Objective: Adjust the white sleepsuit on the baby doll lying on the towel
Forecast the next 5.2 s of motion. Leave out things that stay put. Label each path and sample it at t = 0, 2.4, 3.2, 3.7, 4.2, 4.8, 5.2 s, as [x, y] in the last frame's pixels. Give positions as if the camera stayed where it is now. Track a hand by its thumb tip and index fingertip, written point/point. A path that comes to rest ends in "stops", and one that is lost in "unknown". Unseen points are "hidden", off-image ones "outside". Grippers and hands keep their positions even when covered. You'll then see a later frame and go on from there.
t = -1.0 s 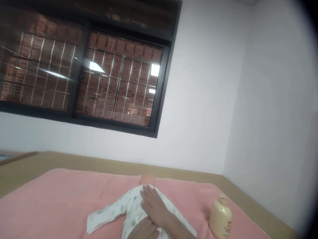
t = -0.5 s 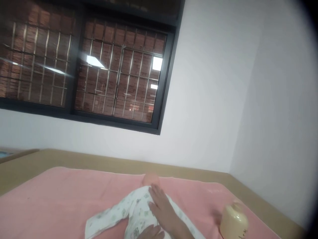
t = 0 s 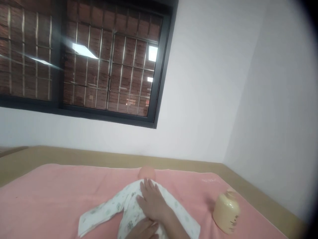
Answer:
white patterned baby sleepsuit: [138, 212] outside [144, 231] [144, 230] [144, 233] [145, 236] [147, 237]
left hand: [153, 232]/[163, 227] [151, 211]/[158, 212] [149, 188]/[142, 190] [149, 188]/[143, 194] [149, 189]/[145, 195] [149, 188]/[143, 191] [147, 189]/[140, 189]
right hand: [138, 197]/[141, 184] [153, 192]/[151, 202] [151, 182]/[153, 192] [151, 183]/[154, 195] [149, 181]/[152, 194] [148, 186]/[149, 196] [152, 185]/[153, 193]

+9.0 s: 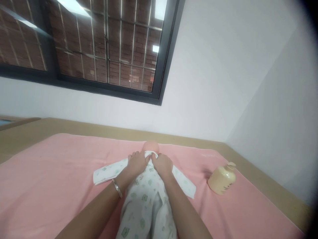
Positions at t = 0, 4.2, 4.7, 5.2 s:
white patterned baby sleepsuit: [147, 194] [149, 201] [149, 201] [149, 199]

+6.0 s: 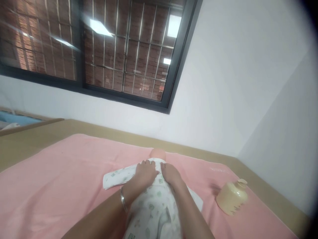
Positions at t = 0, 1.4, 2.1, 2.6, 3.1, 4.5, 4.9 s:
left hand: [157, 170]/[153, 165] [158, 173]/[154, 173] [160, 171]/[155, 170] [157, 172]/[154, 173] [160, 168]/[154, 169] unknown
right hand: [162, 162]/[162, 170] [155, 163]/[159, 175] [160, 163]/[164, 174] [159, 165]/[162, 174] [161, 162]/[163, 171] stops

